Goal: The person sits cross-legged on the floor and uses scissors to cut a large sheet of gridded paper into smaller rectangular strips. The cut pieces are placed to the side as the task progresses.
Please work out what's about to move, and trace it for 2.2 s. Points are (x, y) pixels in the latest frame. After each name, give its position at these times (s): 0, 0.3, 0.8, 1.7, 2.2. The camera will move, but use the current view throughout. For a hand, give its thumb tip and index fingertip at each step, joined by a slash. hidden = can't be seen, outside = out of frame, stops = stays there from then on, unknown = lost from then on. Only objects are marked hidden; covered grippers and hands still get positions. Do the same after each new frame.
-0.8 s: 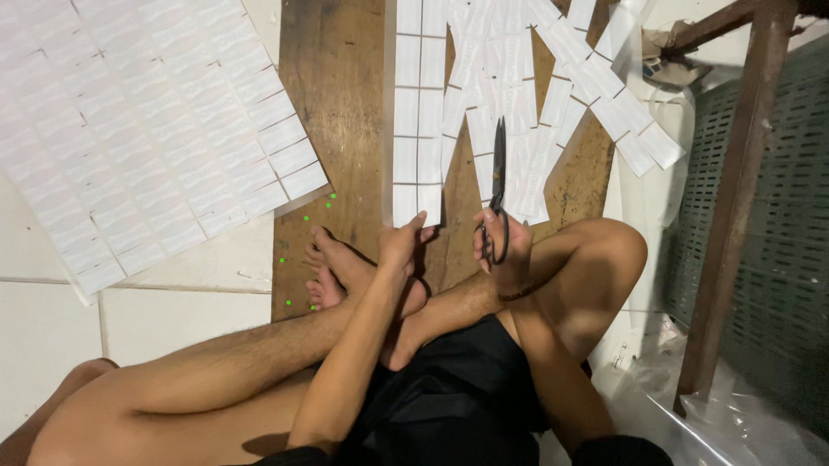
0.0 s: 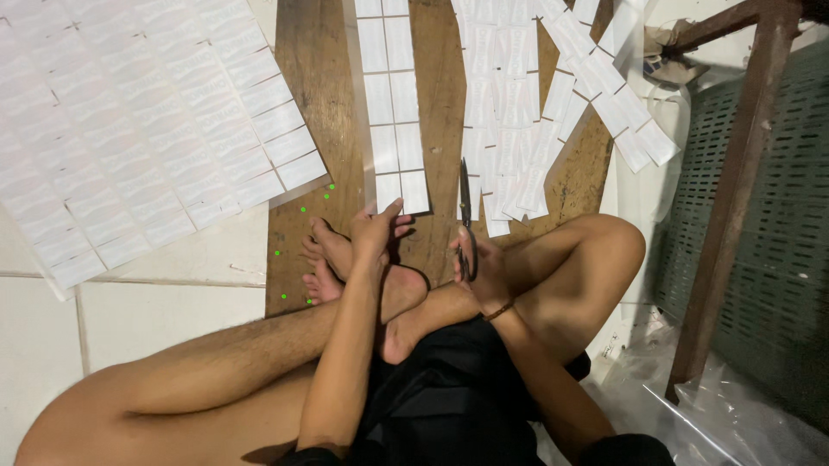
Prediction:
black scissors: (465, 227) (451, 266) (438, 249) stops
two-column white gridded paper strip: (390, 104) (395, 106) (401, 111) (402, 117) (403, 120)
left hand: (401, 200)/(386, 199) (407, 201)/(394, 196) (422, 205)/(415, 201) (423, 210)/(418, 207) (421, 215)/(416, 213)
right hand: (461, 230)/(452, 248) (455, 277)/(439, 290) (436, 265)/(430, 283) stops

